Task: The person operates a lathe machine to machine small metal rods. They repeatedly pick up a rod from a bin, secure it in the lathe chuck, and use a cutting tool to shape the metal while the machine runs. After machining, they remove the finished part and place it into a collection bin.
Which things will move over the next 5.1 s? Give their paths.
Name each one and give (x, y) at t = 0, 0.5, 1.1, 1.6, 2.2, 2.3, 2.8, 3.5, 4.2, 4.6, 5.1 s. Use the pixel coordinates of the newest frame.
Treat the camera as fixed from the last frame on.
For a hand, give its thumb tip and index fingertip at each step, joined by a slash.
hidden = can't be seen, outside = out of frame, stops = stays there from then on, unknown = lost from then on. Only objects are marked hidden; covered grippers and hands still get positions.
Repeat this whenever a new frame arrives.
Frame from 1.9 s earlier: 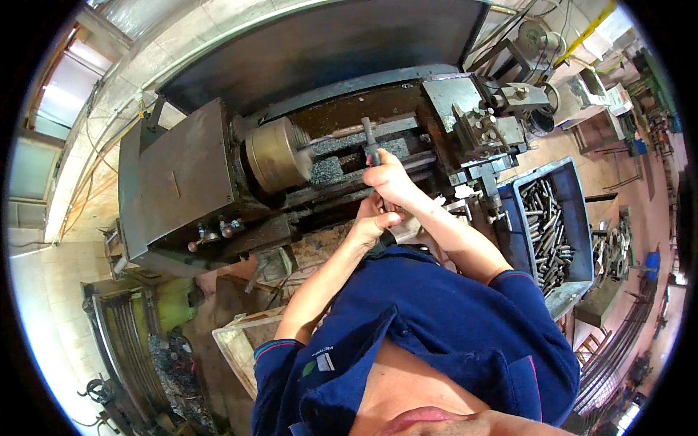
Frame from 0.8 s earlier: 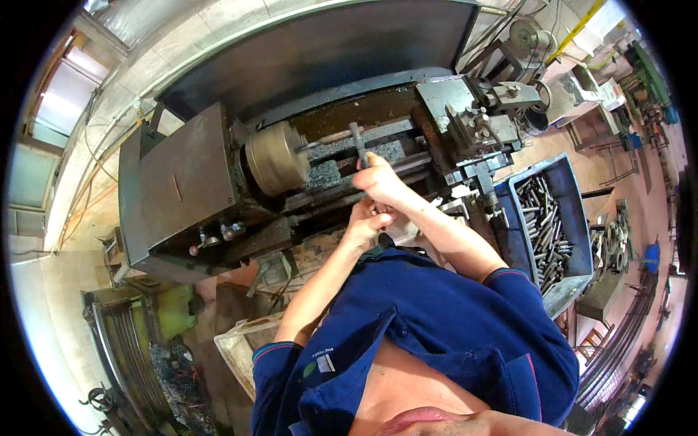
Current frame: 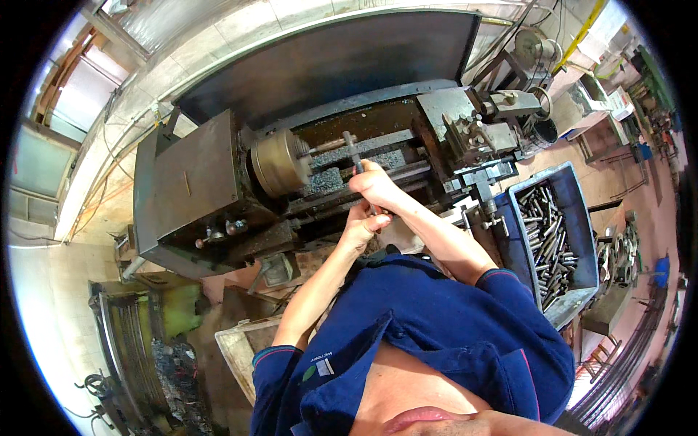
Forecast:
pliers with red handles: (359, 168) (356, 169) (394, 167) (467, 253) (546, 225) (533, 233) (434, 283) (411, 297) (340, 324) (359, 324) (371, 314)
short metal rod: (333, 145) (332, 144) (375, 136) (482, 232) hidden hidden hidden hidden hidden hidden hidden
short metal rod: hidden hidden hidden hidden hidden hidden hidden (286, 356) (288, 333) (325, 315) (341, 306)
left hand: (388, 218)/(385, 208) (389, 215)/(381, 202) (409, 220)/(408, 207) (432, 299)/(431, 251) (402, 289)/(394, 272) (373, 302)/(358, 288) (294, 365)/(290, 363) (291, 357)/(289, 360) (287, 334)/(294, 333) (333, 321)/(331, 316) (340, 301)/(343, 297)
right hand: (353, 180)/(357, 178) (354, 181)/(356, 174) (390, 176)/(388, 169) (454, 262)/(454, 247) (563, 220)/(540, 208) (559, 236)/(532, 215) (445, 274)/(418, 268) (415, 288)/(398, 286) (355, 337)/(344, 332) (368, 342)/(366, 331) (374, 333)/(374, 323)

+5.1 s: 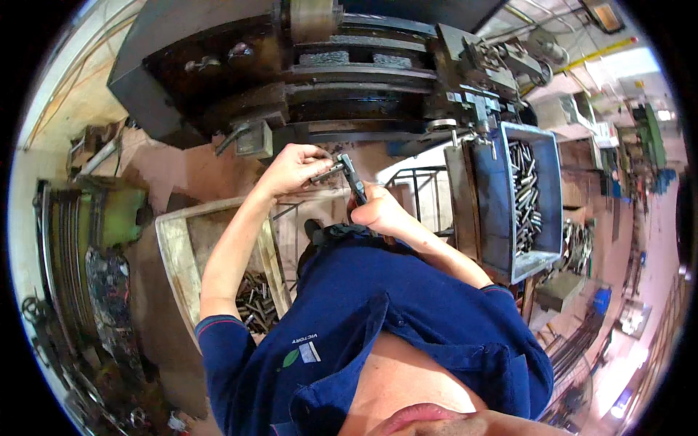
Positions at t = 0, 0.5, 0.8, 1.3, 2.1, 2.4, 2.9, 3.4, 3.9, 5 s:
pliers with red handles: (358, 190) (404, 147) (408, 100) (414, 63) (377, 50) (377, 49) (389, 52) (374, 50) (388, 51) (388, 50)
short metal rod: (327, 172) (387, 112) (397, 68) (400, 33) (360, 24) (360, 23) (372, 27) (355, 24) (373, 26) (372, 23)
left hand: (330, 161)/(331, 163) (373, 197)/(379, 176) (413, 155)/(406, 137) (427, 108)/(416, 93) (396, 95)/(393, 90) (392, 94)/(391, 88) (398, 100)/(396, 92) (393, 97)/(391, 91) (399, 97)/(396, 93) (400, 96)/(394, 90)
right hand: (358, 212)/(358, 203) (389, 157)/(394, 151) (395, 108)/(401, 105) (406, 70)/(402, 61) (370, 59)/(371, 59) (369, 59)/(371, 56) (378, 60)/(380, 56) (369, 59)/(371, 56) (375, 59)/(379, 57) (375, 58)/(376, 58)

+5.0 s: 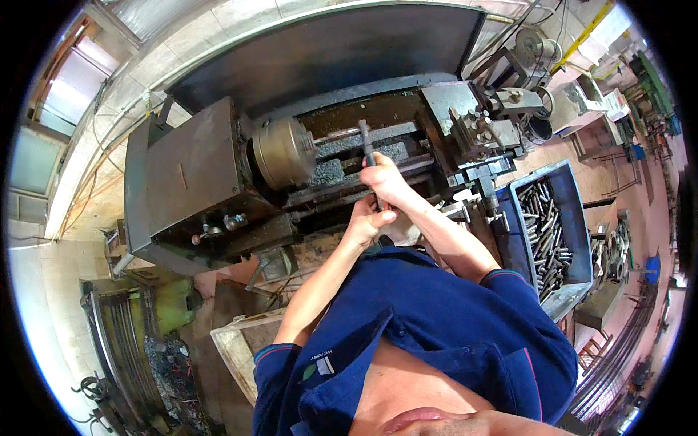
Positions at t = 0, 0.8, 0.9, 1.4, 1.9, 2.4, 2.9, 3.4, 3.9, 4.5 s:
pliers with red handles: (371, 159) (384, 164) (397, 167) (471, 238) (538, 242) (523, 273) (510, 274) (502, 271) (480, 251) (415, 275)
short metal rod: (346, 133) (369, 127) (385, 125) (494, 214) hidden hidden hidden hidden hidden hidden
left hand: (394, 216)/(389, 200) (400, 213)/(401, 204) (403, 223)/(403, 204) (436, 276)/(451, 238) (509, 243)/(512, 238) (505, 275)/(505, 274) (488, 278)/(486, 278) (476, 279)/(477, 278) (433, 245)/(435, 239) (296, 327)/(288, 321)
right hand: (360, 174)/(362, 170) (374, 171)/(374, 161) (385, 177)/(386, 164) (466, 248)/(465, 243) (540, 242)/(534, 235) (530, 276)/(526, 266) (518, 276)/(513, 265) (506, 275)/(504, 265) (481, 251)/(475, 244) (419, 265)/(396, 267)

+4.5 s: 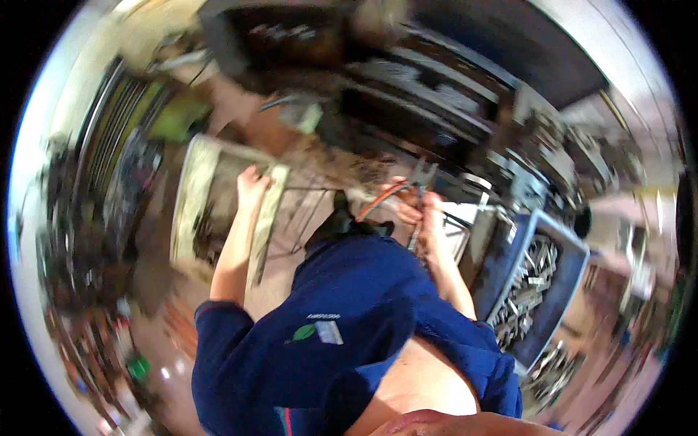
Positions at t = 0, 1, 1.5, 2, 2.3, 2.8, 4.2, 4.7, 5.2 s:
pliers with red handles: (408, 198) (344, 156) (326, 147) (345, 161) (366, 165) (384, 163) (457, 85) (443, 82) (435, 79)
short metal rod: hidden (252, 210) (232, 187) (314, 131) (345, 133) (381, 126) (453, 54) (438, 52) (427, 49)
left hand: (269, 176)/(267, 166) (250, 215)/(249, 215) (221, 193)/(227, 194) (298, 134)/(304, 135) (331, 133)/(337, 132) (352, 193)/(360, 180) (449, 134)/(448, 124) (432, 131)/(438, 125) (427, 138)/(436, 125)
right hand: (420, 191)/(398, 180) (350, 142)/(337, 145) (328, 140)/(315, 143) (340, 182)/(343, 179) (355, 182)/(363, 178) (371, 169)/(370, 166) (442, 88)/(447, 90) (427, 88)/(435, 89) (423, 85)/(430, 85)

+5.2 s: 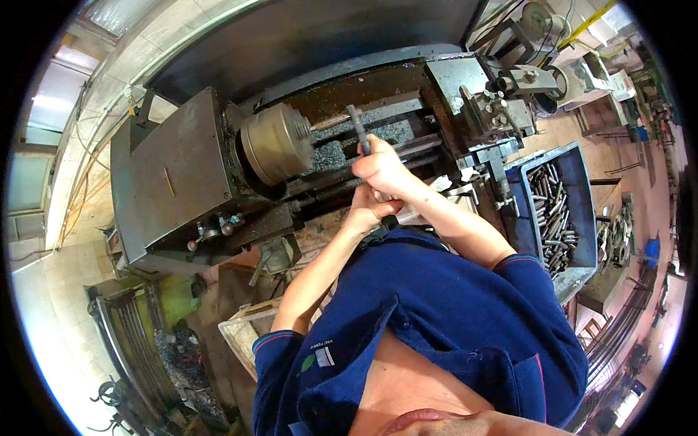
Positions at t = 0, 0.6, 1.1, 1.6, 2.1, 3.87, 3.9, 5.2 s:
pliers with red handles: (364, 145) (361, 147) (364, 144) (373, 136) (370, 140) (541, 213) (538, 212) (402, 280)
left hand: (402, 209)/(398, 185) (397, 207)/(395, 187) (400, 201)/(394, 187) (402, 198)/(397, 187) (402, 201)/(396, 187) (376, 247)/(370, 235) (371, 253)/(366, 241) (301, 344)/(297, 348)
right hand: (361, 165)/(365, 155) (357, 165)/(362, 157) (359, 162)/(362, 154) (362, 154)/(366, 151) (359, 158)/(364, 154) (560, 211)/(541, 192) (559, 217)/(539, 195) (402, 275)/(386, 267)

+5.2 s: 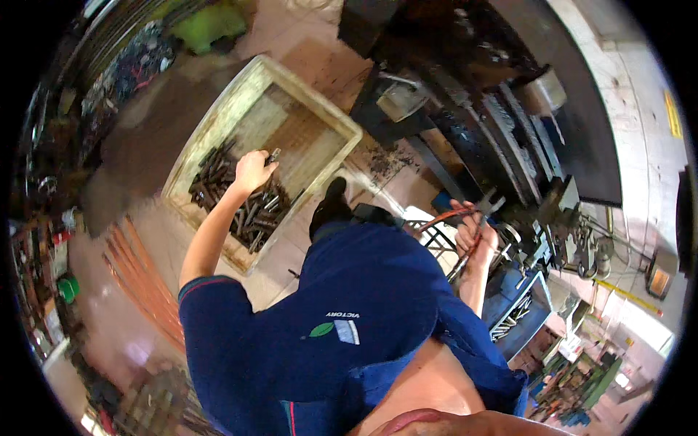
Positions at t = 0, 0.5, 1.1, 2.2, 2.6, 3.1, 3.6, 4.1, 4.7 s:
pliers with red handles: (469, 223) (445, 207) (455, 215) (537, 187) (541, 178) (547, 176) (547, 172) (539, 157) (534, 146)
short metal rod: (273, 157) (437, 168) (454, 179) (553, 163) (552, 153) (556, 153) (557, 149) (547, 132) (541, 120)
left hand: (278, 165)/(266, 164) (437, 177)/(421, 167) (454, 189)/(442, 179) (507, 210)/(511, 190) (519, 210)/(523, 196) (529, 207)/(525, 197) (533, 202)/(526, 194) (519, 192)/(517, 183) (516, 187)/(516, 179)
right hand: (482, 220)/(468, 203) (440, 231)/(432, 221) (443, 234)/(442, 222) (529, 182)/(534, 181) (535, 175)/(536, 175) (538, 171)/(538, 173) (539, 167)/(539, 168) (531, 153)/(530, 155) (526, 144)/(525, 147)

